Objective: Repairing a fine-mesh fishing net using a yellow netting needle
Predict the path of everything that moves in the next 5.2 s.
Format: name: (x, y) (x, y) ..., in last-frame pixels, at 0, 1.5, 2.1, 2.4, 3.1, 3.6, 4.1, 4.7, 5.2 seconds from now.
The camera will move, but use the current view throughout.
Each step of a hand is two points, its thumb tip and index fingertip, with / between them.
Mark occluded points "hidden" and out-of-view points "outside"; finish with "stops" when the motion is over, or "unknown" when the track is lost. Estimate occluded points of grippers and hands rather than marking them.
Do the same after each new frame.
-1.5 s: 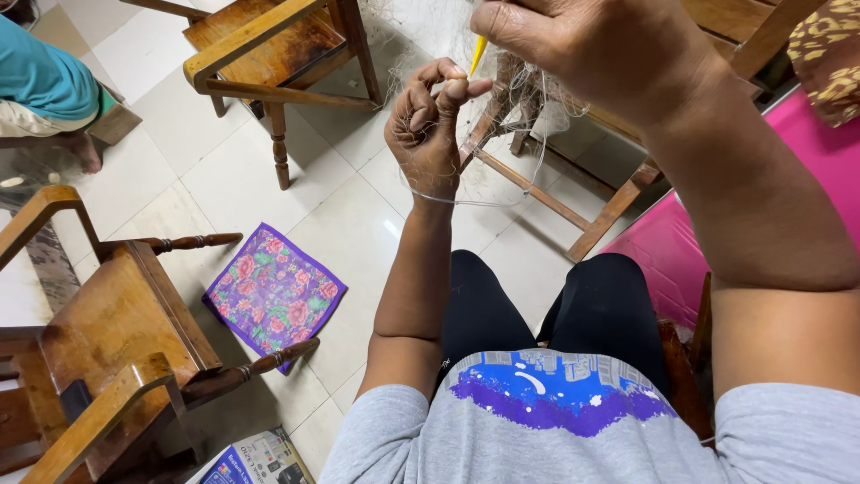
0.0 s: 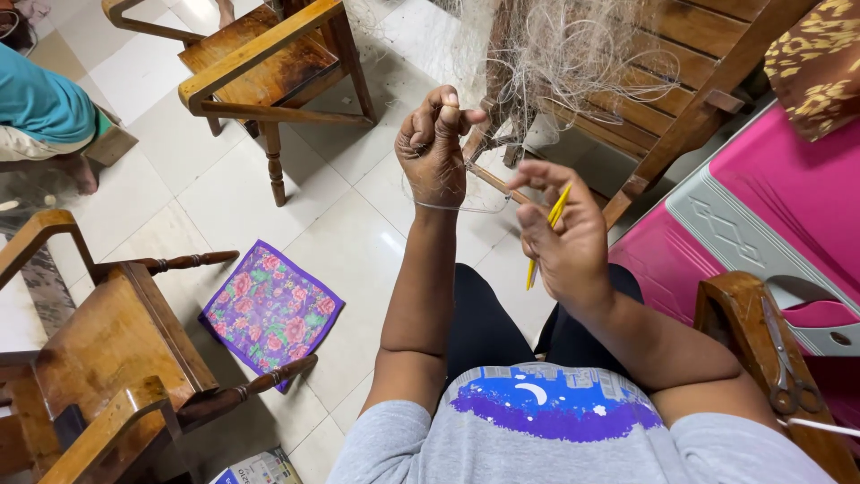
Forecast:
yellow netting needle: (550, 226) (525, 250) (534, 237) (533, 235) (517, 308) (501, 163) (518, 169) (529, 168) (760, 222)
fine-mesh fishing net: (558, 56) (566, 56) (567, 56) (565, 57) (566, 72) (571, 75) (579, 75) (576, 74) (561, 67)
left hand: (455, 110)/(429, 147) (422, 208)/(426, 196) (414, 211)/(414, 200) (421, 215)/(421, 204) (487, 205)/(452, 206) (499, 211)/(470, 211) (446, 166)/(479, 211) (496, 203)/(489, 203) (451, 161)/(449, 187)
right hand: (520, 210)/(523, 176) (494, 219)/(482, 212) (507, 210)/(492, 202) (505, 211)/(490, 199) (480, 316)/(455, 264) (500, 172)/(500, 161) (516, 170)/(526, 164) (520, 180)/(527, 166) (782, 224)/(780, 212)

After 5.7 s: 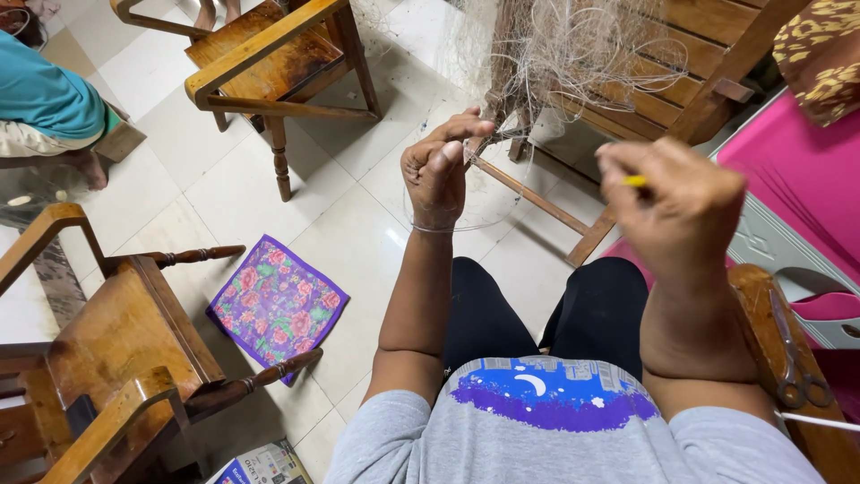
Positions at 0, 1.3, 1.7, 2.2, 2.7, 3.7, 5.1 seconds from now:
yellow netting needle: (636, 181) (556, 51) (534, 83) (550, 260) (546, 250) (574, 261) (569, 268)
fine-mesh fishing net: (564, 56) (572, 48) (573, 48) (571, 50) (581, 54) (607, 56) (584, 66)
left hand: (458, 148)/(458, 177) (472, 114)/(470, 150) (470, 134)/(463, 153) (454, 120)/(450, 153) (446, 156)/(457, 168) (513, 153)/(468, 186) (494, 189)/(451, 206)
right hand: (601, 168)/(593, 165) (500, 84)/(506, 70) (456, 143)/(481, 117) (545, 266)/(536, 253) (516, 236)/(508, 232) (524, 259)/(512, 248) (551, 246)/(540, 251)

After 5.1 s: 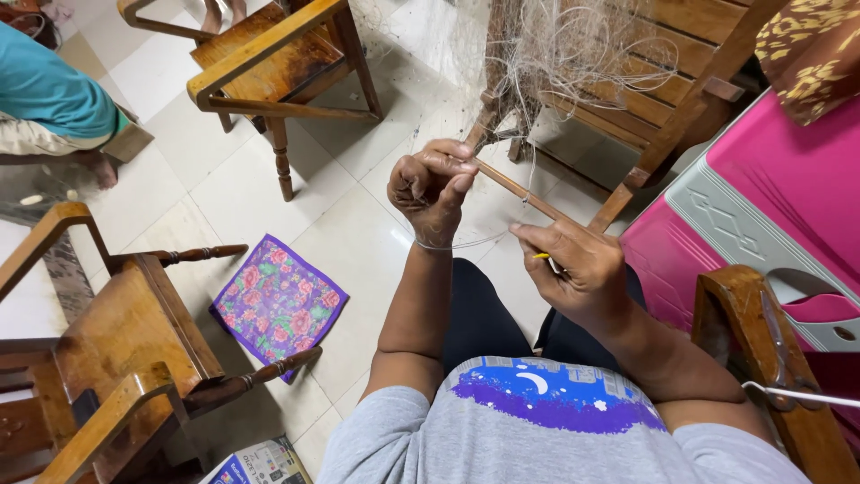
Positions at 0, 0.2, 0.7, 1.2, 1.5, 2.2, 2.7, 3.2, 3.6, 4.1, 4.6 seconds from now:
yellow netting needle: (542, 255) (544, 257) (531, 246) (560, 243) (546, 254) (536, 238) (528, 103) (457, 121) (533, 72) (387, 25) (465, 236)
fine-mesh fishing net: (556, 54) (564, 50) (564, 50) (558, 48) (560, 45) (559, 51) (539, 40) (541, 40) (527, 30) (553, 14) (522, 50)
left hand: (471, 179)/(430, 196) (481, 170)/(439, 191) (484, 160)/(450, 184) (482, 191)/(436, 199) (498, 170)/(454, 194) (494, 159)/(454, 186) (451, 144)/(413, 176) (438, 147)/(405, 176) (437, 145)/(403, 175) (425, 148)/(384, 180) (410, 158)/(400, 171)
right hand: (524, 234)/(513, 239) (523, 236)/(513, 241) (515, 230)/(502, 229) (537, 228)/(525, 228) (526, 238)/(517, 238) (521, 225)/(508, 222) (555, 108)/(522, 76) (469, 115)/(456, 111) (491, 86)/(468, 106) (381, 94)/(405, 106) (467, 257)/(456, 240)

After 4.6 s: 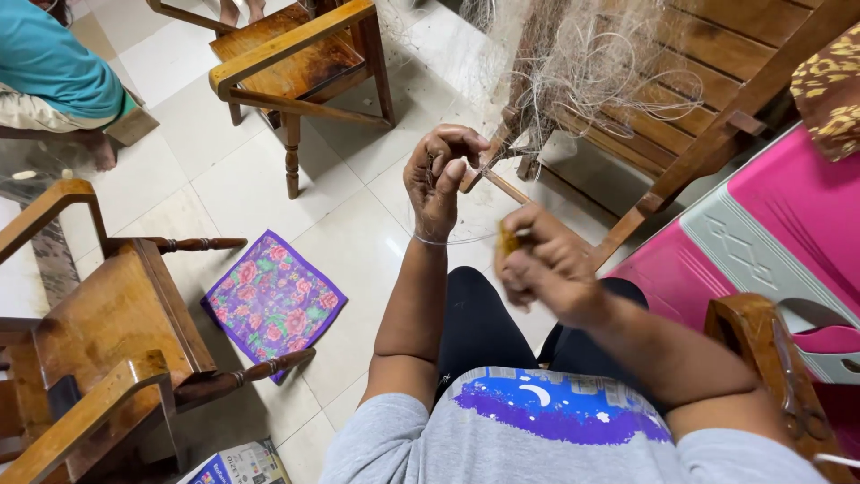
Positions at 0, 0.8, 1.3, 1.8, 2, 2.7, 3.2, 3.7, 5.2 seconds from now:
yellow netting needle: (509, 242) (537, 142) (606, 116) (552, 128) (558, 130) (539, 344) (535, 244) (535, 250) (507, 273)
left hand: (461, 161)/(445, 174) (503, 162)/(462, 178) (501, 163)/(462, 179) (515, 159)/(476, 181) (515, 157)/(477, 179) (468, 167)/(463, 159) (487, 162)/(472, 161) (493, 169)/(473, 172) (469, 166)/(435, 187)
right hand: (510, 262)/(499, 245) (564, 124)/(544, 136) (576, 119)/(552, 130) (535, 135)/(530, 132) (541, 134)/(536, 134) (515, 329)/(485, 313) (510, 227)/(502, 204) (513, 231)/(497, 210) (486, 251)/(465, 225)

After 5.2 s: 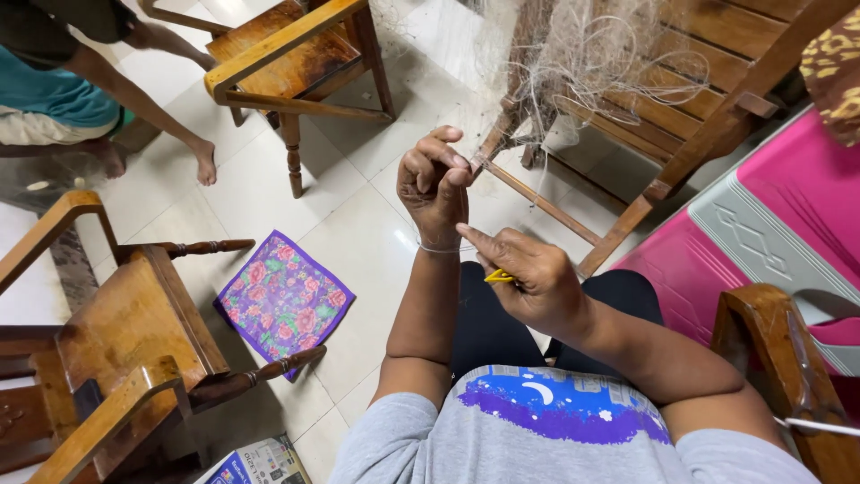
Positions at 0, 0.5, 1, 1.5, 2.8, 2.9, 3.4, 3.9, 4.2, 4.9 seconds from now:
yellow netting needle: (503, 277) (504, 281) (507, 276) (499, 269) (516, 269) (516, 269) (515, 266) (519, 263) (525, 259) (524, 255)
left hand: (460, 167)/(428, 190) (433, 161)/(417, 182) (444, 155)/(425, 178) (456, 160)/(439, 181) (473, 168)/(453, 192) (474, 168)/(453, 193) (471, 166)/(453, 190) (470, 162)/(450, 183) (472, 162)/(450, 180) (485, 154)/(451, 175)
right hand: (481, 255)/(457, 230) (478, 257)/(456, 231) (483, 254)/(460, 227) (484, 249)/(462, 222) (503, 247)/(482, 220) (504, 247)/(484, 221) (502, 246)/(481, 220) (503, 241)/(484, 214) (513, 238)/(495, 215) (512, 233)/(492, 207)

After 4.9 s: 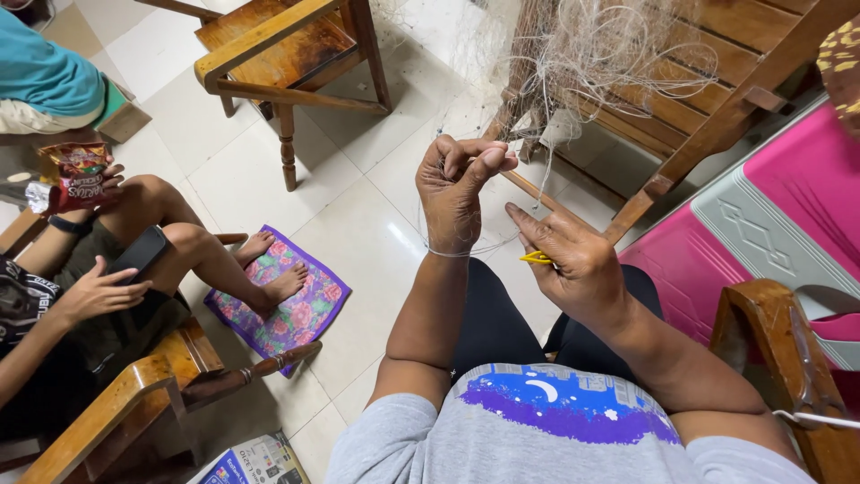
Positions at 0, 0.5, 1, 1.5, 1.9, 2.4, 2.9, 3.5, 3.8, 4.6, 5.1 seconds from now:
yellow netting needle: (537, 258) (537, 256) (568, 128) (494, 65) outside (393, 25) (427, 63) (434, 71) (430, 96) (486, 214) (478, 146)
fine-mesh fishing net: (594, 59) (603, 56) (595, 41) (648, 29) (631, 16) (608, 8) outside (516, 132) (580, 7) (588, 57) (588, 56)
left hand: (495, 152)/(458, 173) (495, 148)/(458, 170) (456, 126)/(431, 160) (447, 128)/(417, 163) (448, 136)/(412, 170) (437, 132)/(406, 163) (432, 129)/(401, 145) (434, 134)/(404, 153) (430, 134)/(400, 153) (446, 135)/(411, 160) (450, 142)/(415, 170)
right hand: (525, 234)/(504, 208) (526, 234)/(505, 206) (564, 140)/(547, 72) (453, 43)/(483, 84) (425, 63)/(452, 93) (421, 105)/(430, 119) (461, 158)/(432, 127) (452, 128)/(449, 124) (455, 153)/(442, 164) (505, 221)/(494, 202) (493, 146)/(490, 140)

